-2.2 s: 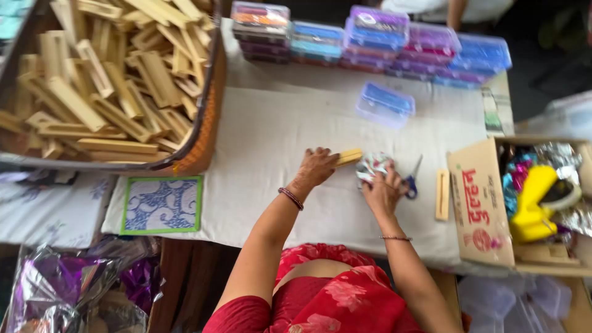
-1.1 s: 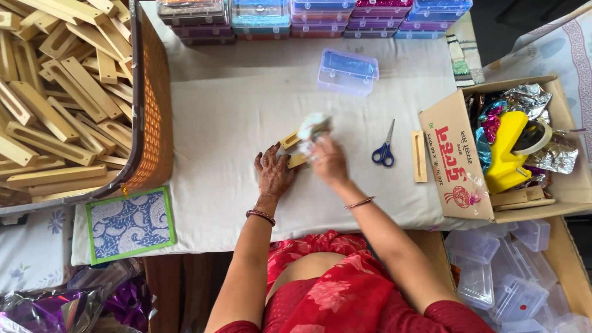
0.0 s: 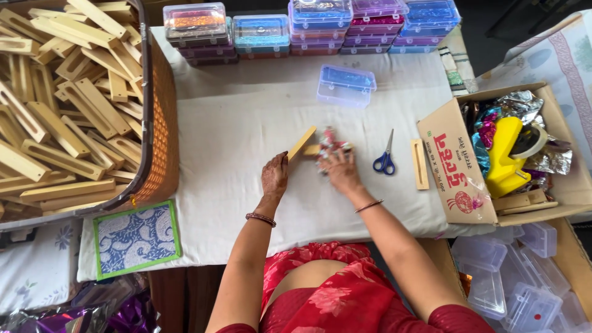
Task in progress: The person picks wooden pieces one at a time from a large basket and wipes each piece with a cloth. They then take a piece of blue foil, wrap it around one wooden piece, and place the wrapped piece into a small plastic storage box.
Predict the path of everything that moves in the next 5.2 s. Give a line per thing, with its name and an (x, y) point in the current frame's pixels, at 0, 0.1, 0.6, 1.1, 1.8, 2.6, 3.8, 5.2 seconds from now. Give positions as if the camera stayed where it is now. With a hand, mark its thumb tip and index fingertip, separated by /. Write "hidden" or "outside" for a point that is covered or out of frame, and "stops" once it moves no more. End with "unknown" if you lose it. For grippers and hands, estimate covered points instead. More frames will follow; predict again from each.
floral wiping cloth: (331, 150) (346, 139) (301, 167) (295, 165) (307, 151) (307, 153) (319, 135) (311, 138)
slotted wooden piece: (301, 144) (299, 150) (310, 152) (308, 154) (299, 163) (315, 156) (307, 156) (297, 156)
slotted wooden piece: (321, 150) (337, 141) (348, 146) (348, 146) (348, 146) (348, 146) (308, 169) (303, 162)
left hand: (287, 160)/(286, 153) (284, 159)/(286, 157) (283, 164)/(288, 163) (278, 155)/(289, 169) (281, 160)/(287, 168) (285, 158)/(296, 169) (293, 179)/(286, 148) (290, 177)/(281, 150)
right hand: (332, 169)/(320, 157) (345, 157)/(337, 148) (300, 179)/(294, 158) (299, 189)/(287, 174) (298, 180)/(303, 148) (297, 169)/(304, 148) (325, 146)/(325, 143) (308, 155)/(304, 144)

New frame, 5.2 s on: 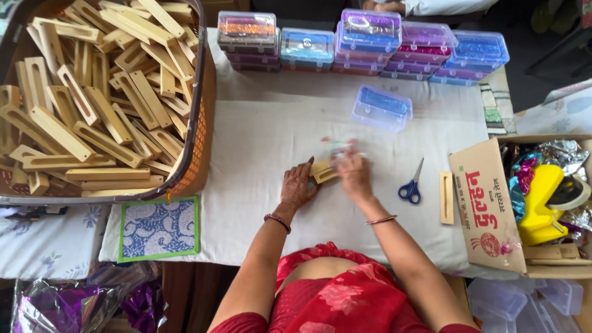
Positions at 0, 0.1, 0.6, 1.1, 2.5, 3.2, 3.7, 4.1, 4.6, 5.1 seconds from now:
floral wiping cloth: (342, 151) (328, 166) (372, 154) (335, 157) (312, 176) (314, 192) (330, 150) (319, 174) (384, 150) (371, 170)
slotted wooden piece: (326, 166) (333, 159) (325, 163) (321, 166) (322, 171) (324, 169) (317, 176) (325, 171) (317, 161) (319, 160)
slotted wooden piece: (332, 173) (341, 166) (388, 156) stops
left hand: (316, 186)/(311, 158) (315, 188)/(311, 162) (316, 173)/(317, 172) (306, 176)/(311, 176) (292, 161)/(310, 171) (295, 159)/(315, 169) (299, 164)/(314, 170) (299, 164)/(314, 171) (311, 167)/(307, 160) (302, 174)/(305, 157)
right hand: (337, 167)/(335, 155) (328, 182)/(320, 174) (366, 168)/(365, 161) (336, 178)/(332, 165) (309, 202)/(308, 184) (322, 189)/(318, 182) (320, 178)/(324, 158) (310, 198)/(311, 186) (374, 167)/(377, 159) (373, 169)/(379, 162)

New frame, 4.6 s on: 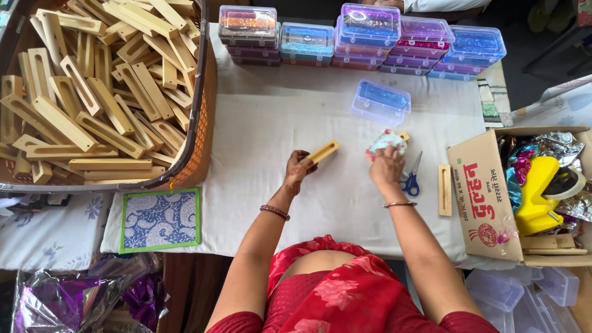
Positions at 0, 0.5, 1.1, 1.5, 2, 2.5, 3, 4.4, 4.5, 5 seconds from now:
floral wiping cloth: (386, 144) (373, 164) (343, 178) (322, 155) (369, 144) (319, 150) (337, 140) (361, 155) (350, 155) (372, 167)
slotted wooden piece: (391, 145) (393, 146) (361, 157) (342, 161) (317, 167) (320, 167) (323, 168) (347, 177) (355, 170) (348, 171)
left hand: (313, 161)/(309, 154) (304, 168)/(307, 151) (303, 167)/(303, 157) (317, 180)/(308, 153) (314, 176)/(307, 151) (313, 180)/(304, 154) (325, 178)/(313, 146) (339, 169)/(338, 170) (331, 169)/(335, 169) (328, 171)/(332, 172)
right hand: (376, 161)/(379, 153) (375, 163)/(381, 156) (339, 174)/(345, 166) (329, 160)/(331, 152) (368, 158)/(367, 151) (311, 174)/(316, 154) (334, 156)/(337, 147) (362, 170)/(354, 158) (345, 178)/(342, 167) (378, 155)/(377, 146)

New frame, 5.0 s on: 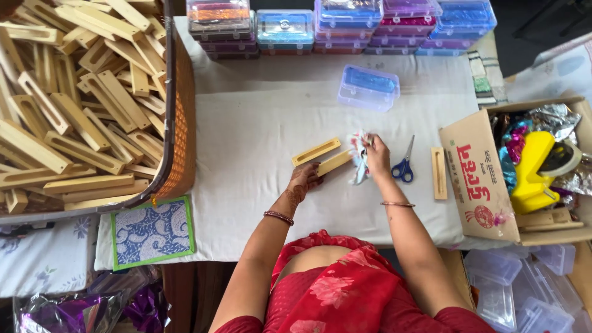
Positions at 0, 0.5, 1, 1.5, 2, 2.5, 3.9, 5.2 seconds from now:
floral wiping cloth: (359, 155) (323, 169) (327, 151) (347, 146) (321, 161) (317, 158) (312, 161) (323, 164)
slotted wooden piece: (315, 152) (315, 152) (315, 152) (315, 152) (315, 152) (320, 144) (320, 154) (333, 154)
left hand: (314, 164)/(319, 164) (302, 154)/(317, 158) (305, 155)/(314, 164) (315, 167)/(316, 162) (306, 158)/(312, 165) (307, 165)/(305, 150) (305, 156)/(311, 158) (320, 167)/(321, 165)
right hand: (364, 143)/(362, 134) (318, 183)/(309, 165) (327, 154)/(321, 145) (352, 155)/(344, 145) (334, 167)/(319, 161) (322, 167)/(315, 156) (311, 181)/(307, 165) (334, 172)/(324, 164)

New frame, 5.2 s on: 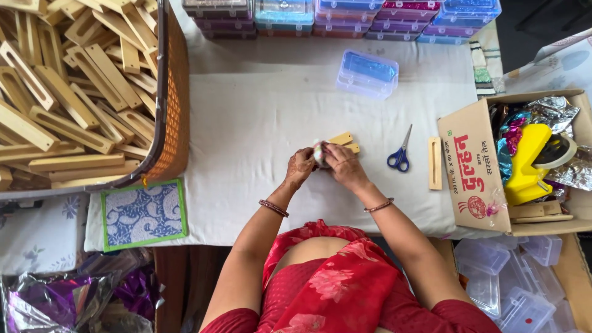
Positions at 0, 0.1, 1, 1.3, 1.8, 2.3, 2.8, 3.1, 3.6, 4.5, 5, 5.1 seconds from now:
floral wiping cloth: (321, 154) (333, 153) (353, 138) (311, 156) (308, 153) (331, 140) (349, 140) (313, 153) (322, 139) (306, 154) (302, 154) (313, 144)
slotted wooden piece: (331, 144) (328, 146) (325, 145) (324, 145) (324, 144) (320, 148) (323, 146) (325, 143) (321, 149) (317, 140) (314, 143) (312, 144)
slotted wooden piece: (339, 153) (335, 157) (328, 155) (328, 154) (328, 155) (324, 159) (326, 157) (330, 153) (324, 160) (326, 148) (322, 149) (321, 152)
left hand: (317, 156)/(318, 154) (315, 158)/(316, 154) (311, 172)/(300, 139) (309, 173)/(293, 140) (310, 174)/(294, 137) (311, 173)/(296, 140) (311, 173)/(296, 140) (307, 175)/(295, 140) (316, 167)/(302, 139) (300, 143)/(310, 147) (294, 145)/(306, 149) (295, 146)/(304, 147)
right hand: (331, 163)/(321, 153) (340, 155)/(334, 150) (358, 144)/(349, 135) (306, 173)/(299, 159) (310, 165)/(303, 153) (323, 157)/(326, 142) (350, 147)/(346, 143) (309, 170)/(306, 164) (324, 146)/(321, 139) (313, 161)/(302, 153) (306, 165)/(302, 159) (313, 152)/(310, 147)

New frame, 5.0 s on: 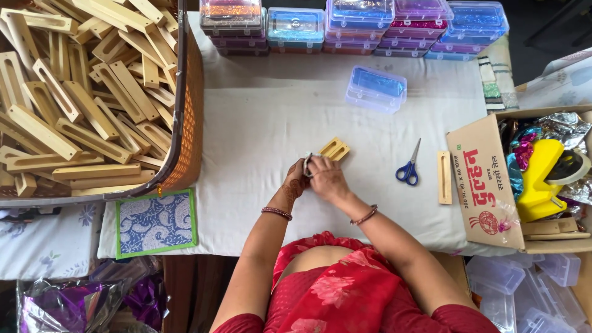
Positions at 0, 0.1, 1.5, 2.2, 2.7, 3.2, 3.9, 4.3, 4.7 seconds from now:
floral wiping cloth: (311, 165) (322, 155) (323, 152) (314, 154) (312, 160) (332, 147) (342, 142) (331, 154) (314, 166)
left hand: (303, 156)/(315, 160) (304, 156)/(313, 158) (304, 154)/(305, 148) (311, 154)/(315, 148) (307, 154)/(318, 154) (312, 160)/(319, 159) (318, 165)/(322, 164) (318, 163)/(322, 168) (305, 155)/(316, 163)
right hand: (315, 175)/(311, 169) (321, 162)/(319, 157) (324, 166)/(315, 157) (309, 169)/(307, 153) (321, 165)/(316, 154) (335, 151)/(335, 137) (340, 146)/(337, 134) (325, 159)/(329, 141) (313, 181)/(306, 175)

